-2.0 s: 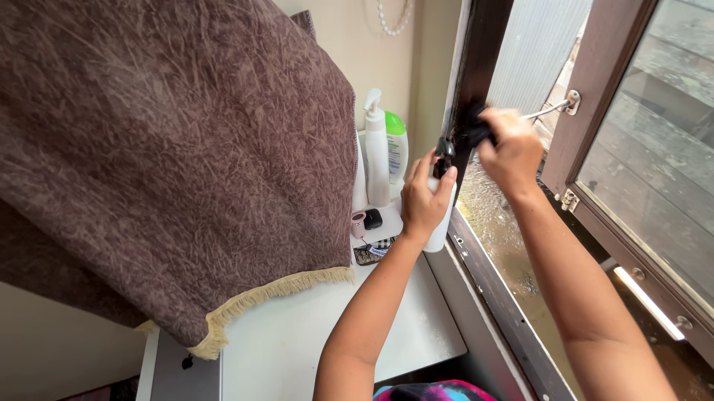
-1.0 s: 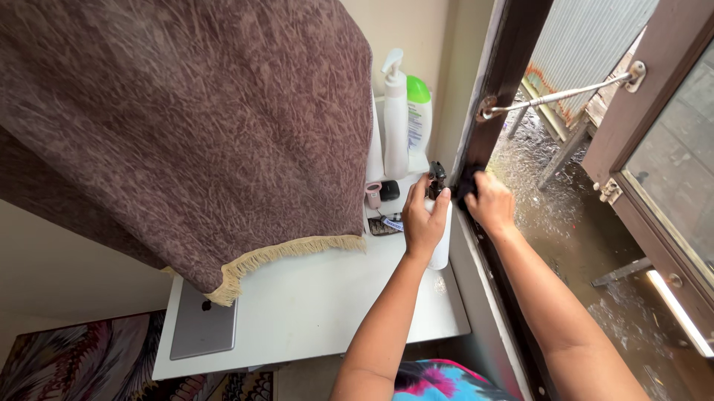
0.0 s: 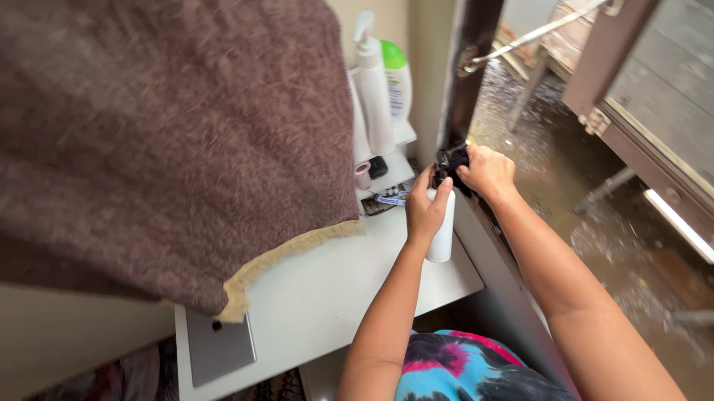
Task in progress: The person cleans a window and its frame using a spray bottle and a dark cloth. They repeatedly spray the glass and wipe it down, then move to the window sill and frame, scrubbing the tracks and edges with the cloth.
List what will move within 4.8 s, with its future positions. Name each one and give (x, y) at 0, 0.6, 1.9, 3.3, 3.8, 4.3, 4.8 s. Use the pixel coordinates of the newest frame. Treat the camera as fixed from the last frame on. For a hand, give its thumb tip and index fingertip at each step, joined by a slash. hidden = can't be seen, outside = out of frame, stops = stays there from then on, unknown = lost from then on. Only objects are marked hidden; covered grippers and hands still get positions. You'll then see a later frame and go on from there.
white spray bottle with black nozzle: (441, 217) (461, 279) outside outside outside (561, 400) outside
dark cloth: (457, 164) (518, 247) outside outside outside outside outside
left hand: (448, 180)/(436, 164) (484, 249)/(480, 228) outside/(600, 377) outside/(616, 373) outside/(621, 369) (620, 400)/(622, 361) outside/(628, 372)
right hand: (461, 169)/(471, 158) (524, 248)/(537, 249) outside outside outside outside outside

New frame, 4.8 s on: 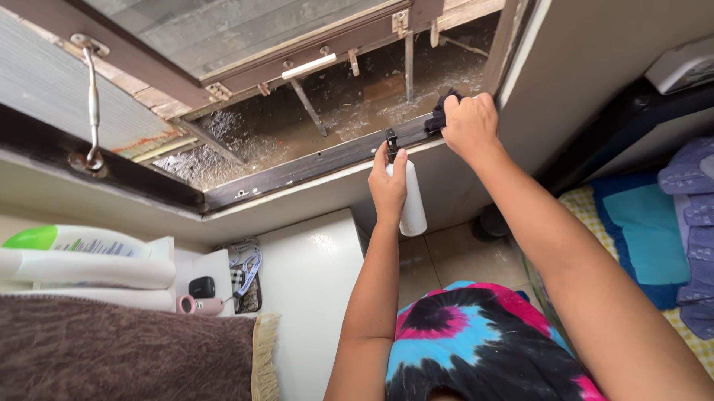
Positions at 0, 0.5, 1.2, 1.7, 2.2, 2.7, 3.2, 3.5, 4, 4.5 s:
white spray bottle with black nozzle: (408, 190) (405, 190) (421, 185) (445, 175) (463, 182) (451, 184) (443, 186) (443, 188) (441, 187) (431, 190)
dark cloth: (442, 113) (440, 113) (447, 105) (446, 114) (446, 110) (441, 101) (439, 106) (422, 113) (434, 107) (438, 104)
left hand: (402, 152)/(391, 142) (402, 151)/(388, 140) (420, 145)/(406, 135) (438, 134)/(421, 125) (451, 141)/(429, 135) (438, 145)/(416, 139) (433, 147)/(413, 141) (433, 148)/(411, 142) (431, 149)/(412, 142) (418, 154)/(400, 147)
right hand: (446, 122)/(450, 116) (444, 118)/(450, 116) (461, 108)/(463, 101) (456, 127)/(453, 119) (453, 112)/(452, 107) (451, 86)/(461, 81) (453, 102)/(451, 96) (435, 113)/(431, 106) (445, 101)/(444, 100) (449, 105)/(448, 100)

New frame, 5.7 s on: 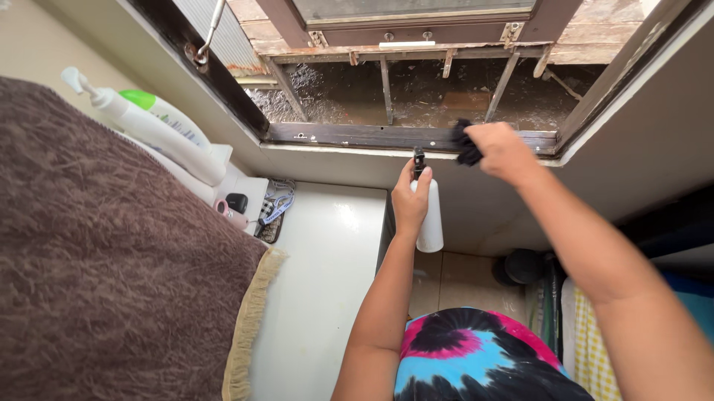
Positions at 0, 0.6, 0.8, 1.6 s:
white spray bottle with black nozzle: (427, 207) (413, 204) (407, 203) (398, 202)
dark cloth: (465, 143) (441, 138) (471, 132) (469, 138)
left hand: (428, 169)/(417, 159) (413, 166)/(406, 154) (408, 165)/(402, 154) (402, 164)/(396, 154)
right hand: (483, 151)/(470, 133) (437, 145)/(445, 134) (467, 138)/(477, 131) (459, 142)/(471, 137)

